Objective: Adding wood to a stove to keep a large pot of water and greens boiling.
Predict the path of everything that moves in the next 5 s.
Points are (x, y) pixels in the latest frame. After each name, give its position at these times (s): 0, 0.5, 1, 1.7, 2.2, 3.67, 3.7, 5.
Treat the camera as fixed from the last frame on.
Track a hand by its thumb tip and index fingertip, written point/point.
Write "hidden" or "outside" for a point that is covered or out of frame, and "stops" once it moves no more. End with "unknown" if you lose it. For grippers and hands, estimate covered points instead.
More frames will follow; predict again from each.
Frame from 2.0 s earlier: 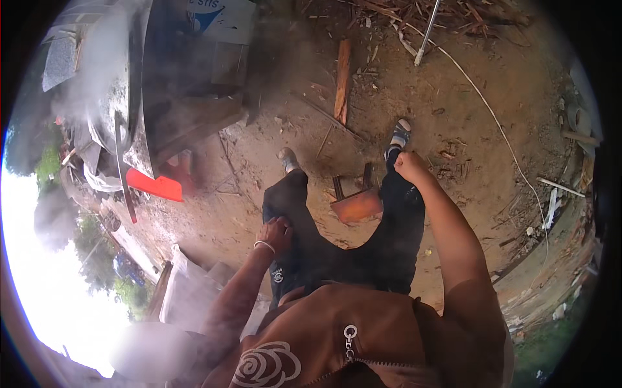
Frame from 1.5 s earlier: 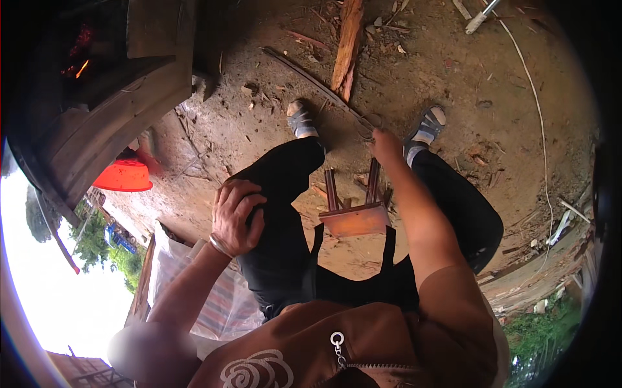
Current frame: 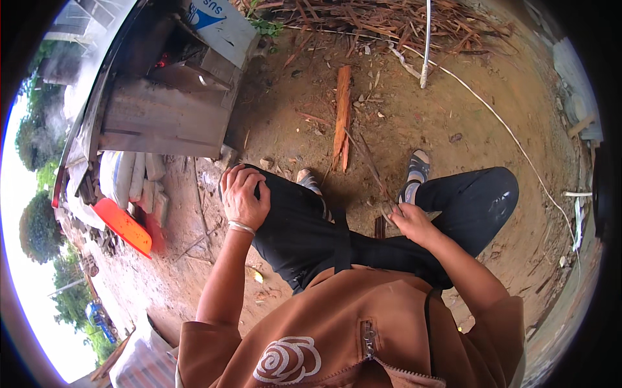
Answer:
long metal fire tongs: (374, 175) (367, 168) (386, 178) (340, 41) (247, 52) (351, 15) (356, 11) outside
flat orange wood strip: (342, 116) (342, 116) (339, 112) (251, 62) (189, 60) hidden hidden hidden
left hand: (262, 183)/(262, 179) (267, 182)/(266, 178) (257, 187)/(253, 178) (256, 171)/(253, 156) (257, 181)/(257, 167) (361, 161)/(359, 152) (370, 158)/(368, 151) (354, 169)/(354, 168)
right hand: (389, 217)/(396, 219) (376, 200)/(380, 207) (419, 220)/(422, 222) (456, 163)/(444, 146) (299, 52)/(299, 49) (395, 65)/(388, 73) (401, 61)/(392, 69) (402, 2)/(392, 9)

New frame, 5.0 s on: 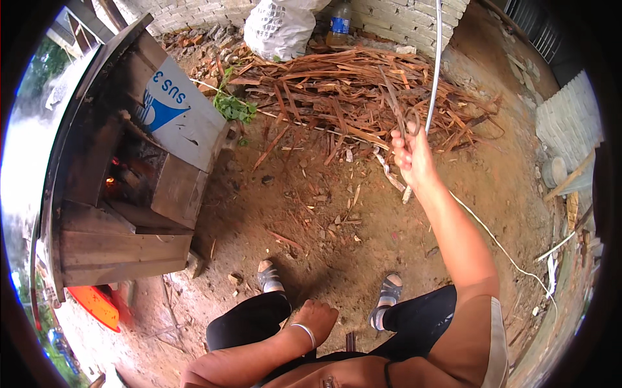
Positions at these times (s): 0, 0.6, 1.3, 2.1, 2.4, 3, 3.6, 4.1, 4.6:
long metal fire tongs: (395, 105) (385, 87) (374, 146) (391, 268) (404, 276) (441, 231) (376, 145) (408, 179) (391, 170)
small bunch of thin bark strips: (374, 85) (374, 85) (337, 94) (364, 163) (366, 171) (354, 196) stops
bundle of bark strips and sticks: hidden hidden hidden hidden hidden (333, 166) (333, 166) (340, 164) (309, 123)
left hand: (329, 322)/(328, 318) (328, 327)/(329, 324) (328, 314)/(327, 310) (322, 303)/(322, 296) (318, 305)/(318, 297) (325, 305)/(324, 295) (323, 306)/(326, 299) (323, 305)/(327, 296) (322, 302)/(324, 292)
right hand: (410, 124)/(395, 132) (393, 101)/(389, 106) (399, 207)/(382, 205) (398, 355)/(389, 340) (421, 342)/(407, 332) (475, 289)/(455, 295) (386, 156)/(383, 168) (424, 233)/(412, 235) (395, 245)/(384, 234)

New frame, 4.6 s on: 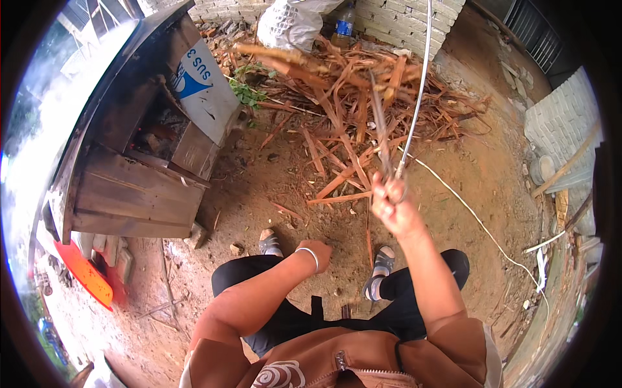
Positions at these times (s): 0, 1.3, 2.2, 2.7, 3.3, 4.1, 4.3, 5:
long metal fire tongs: (381, 126) (371, 271) (393, 292) (459, 279) (361, 259) (273, 146) (254, 131) (212, 124)
bundle of bark strips and sticks: (330, 73) (325, 312) (353, 317) (423, 313) (290, 241) (208, 142) (197, 126) (204, 110)
left hand: (321, 261)/(323, 254) (383, 288)/(374, 290) (325, 257)/(280, 201) (406, 237)/(362, 193) (324, 206)/(307, 203) (243, 130)/(236, 132) (226, 120)/(211, 124) (273, 175)/(242, 159)
right hand: (386, 184)/(377, 178) (369, 374)/(353, 348) (401, 357)/(399, 351) (455, 366)/(456, 352) (427, 305)/(434, 296) (351, 173)/(352, 166) (316, 153)/(319, 146) (248, 148)/(254, 147)

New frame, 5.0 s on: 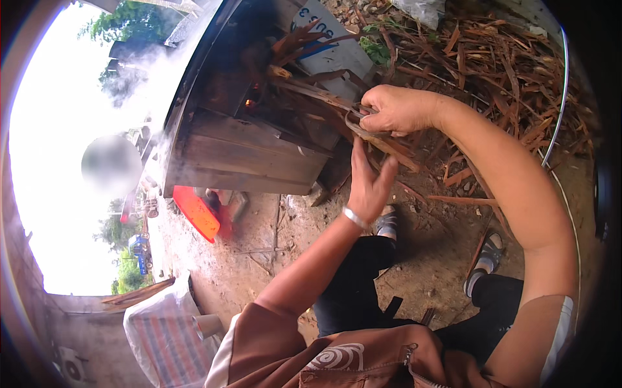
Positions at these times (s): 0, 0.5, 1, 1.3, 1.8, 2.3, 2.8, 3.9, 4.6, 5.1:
long metal fire tongs: (323, 95) (267, 94) (334, 122) (391, 161) (361, 151) (367, 144) (302, 112) (305, 113) (358, 126) (330, 129)
bundle of bark strips and sticks: (306, 82) (278, 106) (277, 136) (277, 136) (308, 125) (272, 122) (243, 105) (274, 96) (287, 90) (287, 97)
left hand: (394, 162)/(362, 135) (331, 271)/(325, 251) (328, 268)/(323, 251) (337, 265)/(334, 249) (345, 266)/(344, 252) unknown
right hand: (366, 127)/(374, 125) (271, 107)/(287, 105) (394, 151)/(401, 147) (480, 236)/(483, 206) (411, 197)/(420, 175) (454, 207)/(455, 187) (354, 136)/(376, 124) (335, 135)/(343, 116) (412, 180)/(419, 160) (358, 157)/(370, 142)

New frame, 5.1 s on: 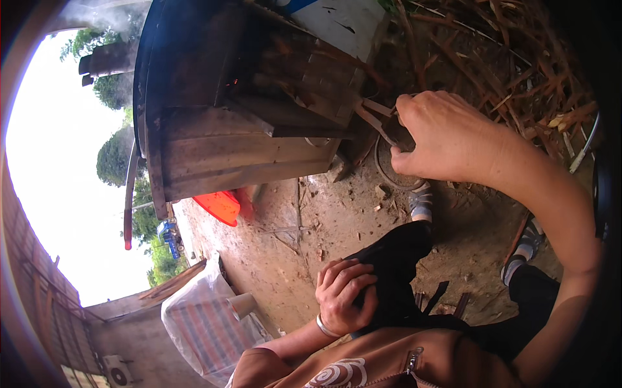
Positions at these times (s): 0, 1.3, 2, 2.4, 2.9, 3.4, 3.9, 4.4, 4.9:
long metal fire tongs: (358, 107) (350, 99) (292, 86) (337, 104) (341, 110) (318, 89) (304, 78) (331, 90) (371, 110)
bundle of bark strips and sticks: (287, 68) (278, 56) hidden hidden hidden hidden hidden hidden hidden
left hand: (369, 285)/(371, 278) (370, 286)/(372, 277) (358, 287)/(360, 280) (354, 285)/(354, 279) (361, 285)/(364, 278) (366, 284)/(369, 277) (362, 285)/(365, 278) (365, 285)/(367, 279) (371, 284)/(375, 276)
right hand: (402, 148)/(417, 125) (408, 127)/(394, 147) (312, 95)/(320, 112) (367, 115)/(358, 134) (381, 149)/(374, 156) (340, 119)/(328, 136) (322, 104)/(318, 118) (356, 121)/(356, 132) (439, 203)/(433, 180)

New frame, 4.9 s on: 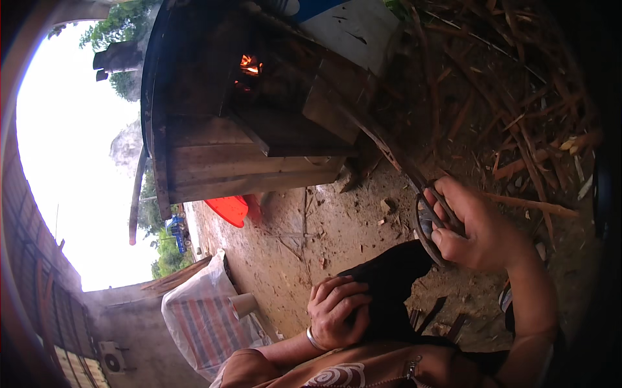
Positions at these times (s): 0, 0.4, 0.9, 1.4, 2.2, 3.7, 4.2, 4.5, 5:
long metal fire tongs: (374, 134) (356, 111) (363, 139) (340, 109) (370, 120) (323, 91) (323, 99) (314, 96) (330, 98)
left hand: (362, 305)/(366, 298) (362, 304)/(365, 298) (357, 304)/(360, 298) (358, 303)/(361, 296) (357, 303)/(362, 297) (352, 301)/(354, 295) (350, 300)/(351, 295) (354, 302)/(358, 296) (356, 302)/(359, 297)
right hand: (434, 236)/(433, 210) (390, 168)/(396, 157) (395, 219)/(406, 197) (358, 144)/(371, 140) (424, 201)/(424, 187) (365, 124)/(363, 102) (364, 131)/(350, 119) (346, 125)/(348, 124) (379, 136)/(376, 122)

